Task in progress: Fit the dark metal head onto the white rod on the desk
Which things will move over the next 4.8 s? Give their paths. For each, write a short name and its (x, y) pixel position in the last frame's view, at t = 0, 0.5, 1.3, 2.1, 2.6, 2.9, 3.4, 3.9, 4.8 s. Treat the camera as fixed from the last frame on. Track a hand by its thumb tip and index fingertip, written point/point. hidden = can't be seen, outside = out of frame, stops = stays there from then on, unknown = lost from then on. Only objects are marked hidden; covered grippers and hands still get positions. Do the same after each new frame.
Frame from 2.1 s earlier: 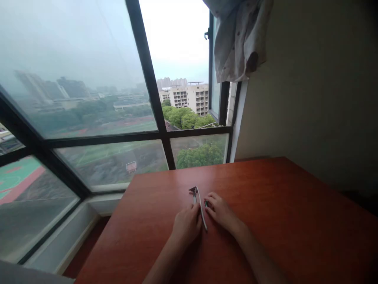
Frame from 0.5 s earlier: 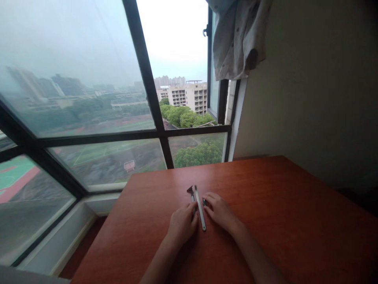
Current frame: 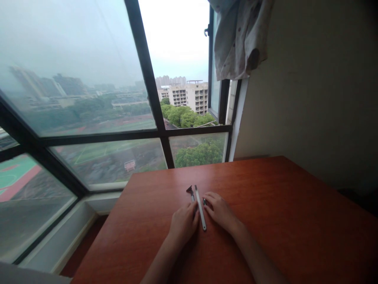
dark razor blade cartridge: (189, 189) (189, 189) (189, 189) (189, 189) (189, 189) (189, 188) (188, 186) (197, 184) (198, 187)
left hand: (198, 212)/(200, 205) (184, 200)/(185, 206) (183, 201)/(183, 207) (183, 201)/(183, 206) (186, 200)/(186, 203) (192, 197)/(190, 202) (190, 194)/(188, 202) (194, 197)/(197, 200) (194, 197)/(197, 198)
right hand: (207, 206)/(200, 199) (213, 196)/(212, 199) (213, 197)/(211, 200) (212, 197)/(211, 200) (212, 197)/(210, 200) (211, 197)/(210, 200) (211, 197)/(210, 200) (212, 198)/(210, 201) (211, 194)/(208, 195)

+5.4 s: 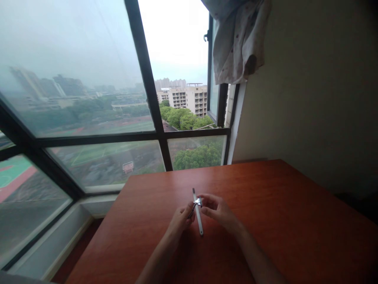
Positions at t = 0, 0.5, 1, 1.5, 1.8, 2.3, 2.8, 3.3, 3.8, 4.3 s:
metal razor handle: (193, 207) (193, 207) (193, 207) (192, 206) (192, 206) (189, 204) (188, 201) (188, 204) (186, 202) (186, 199)
white toothbrush: (198, 215) (198, 215) (198, 215) (198, 215) (198, 215) (198, 215) (198, 215) (197, 211) (205, 194) (212, 193)
dark razor blade cartridge: (200, 203) (201, 204) (201, 204) (201, 201) (203, 201) (245, 205) (247, 205) stops
right hand: (201, 210)/(197, 198) (200, 211)/(197, 199) (199, 211)/(197, 200) (200, 208)/(198, 197) (203, 203)/(202, 193) (249, 208)/(241, 203) (236, 203)/(233, 199) (197, 218)/(197, 208) (209, 204)/(203, 197) (216, 198)/(212, 200)

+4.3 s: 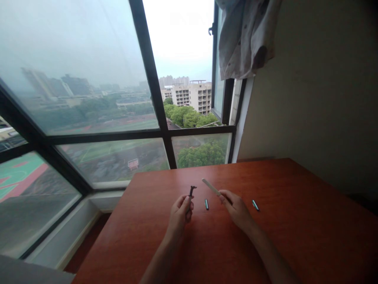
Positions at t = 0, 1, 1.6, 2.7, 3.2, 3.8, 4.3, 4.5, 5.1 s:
left hand: (192, 198)/(193, 198) (195, 199)/(197, 198) (199, 202)/(201, 201) (198, 202)/(200, 200) (196, 201)/(198, 197) (198, 202)/(200, 203) (196, 201)/(199, 201) (196, 201)/(199, 199) (198, 202)/(200, 205)
right hand: (221, 197)/(217, 198) (220, 197)/(218, 201) (217, 200)/(215, 203) (217, 200)/(216, 203) (217, 200)/(216, 203) (218, 200)/(216, 201) (218, 198)/(215, 201) (219, 198)/(219, 207) (219, 198)/(221, 208)

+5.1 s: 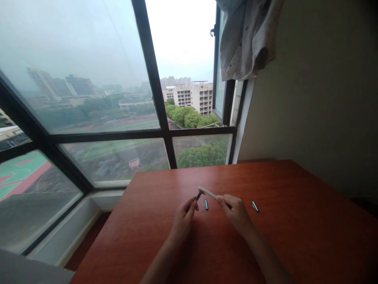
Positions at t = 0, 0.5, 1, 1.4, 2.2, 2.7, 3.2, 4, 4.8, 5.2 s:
left hand: (197, 202)/(200, 206) (196, 201)/(199, 202) (194, 201)/(196, 198) stops
right hand: (218, 198)/(221, 209) (219, 198)/(221, 210) (219, 198)/(221, 210) (219, 198)/(220, 209) (216, 199)/(214, 209) (214, 200)/(213, 211) (212, 202)/(211, 212) (215, 199)/(213, 210) (215, 200)/(213, 212) (218, 199)/(215, 206)

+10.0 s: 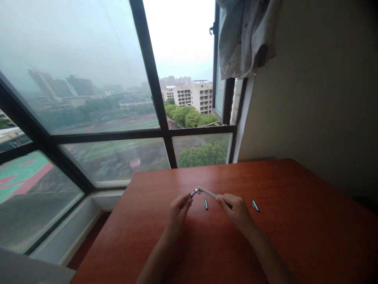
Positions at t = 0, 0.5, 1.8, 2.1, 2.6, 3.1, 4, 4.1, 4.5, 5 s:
metal razor handle: (192, 195) (193, 197) (193, 196) (196, 199) (196, 198) (200, 193) (204, 191) (203, 190) (204, 195) (202, 194)
white toothbrush: (215, 196) (214, 197) (215, 196) (214, 198) (215, 198) (216, 194) (223, 191) (222, 191) (218, 192) (218, 193)
left hand: (192, 201)/(194, 197) (195, 201)/(198, 200) (195, 199)/(198, 199) (198, 201)/(201, 201) (198, 201)/(201, 202) (202, 194)/(205, 196) (207, 192)/(210, 193) (205, 191)/(208, 192) (205, 197)/(208, 198) (204, 197)/(207, 198)
right hand: (218, 199)/(216, 205) (216, 200)/(215, 206) (218, 200)/(217, 201) (217, 200)/(216, 203) (217, 200)/(216, 201) (219, 197)/(216, 199) (225, 194)/(222, 193) (225, 194)/(223, 193) (221, 196)/(219, 196) (221, 197)/(219, 197)

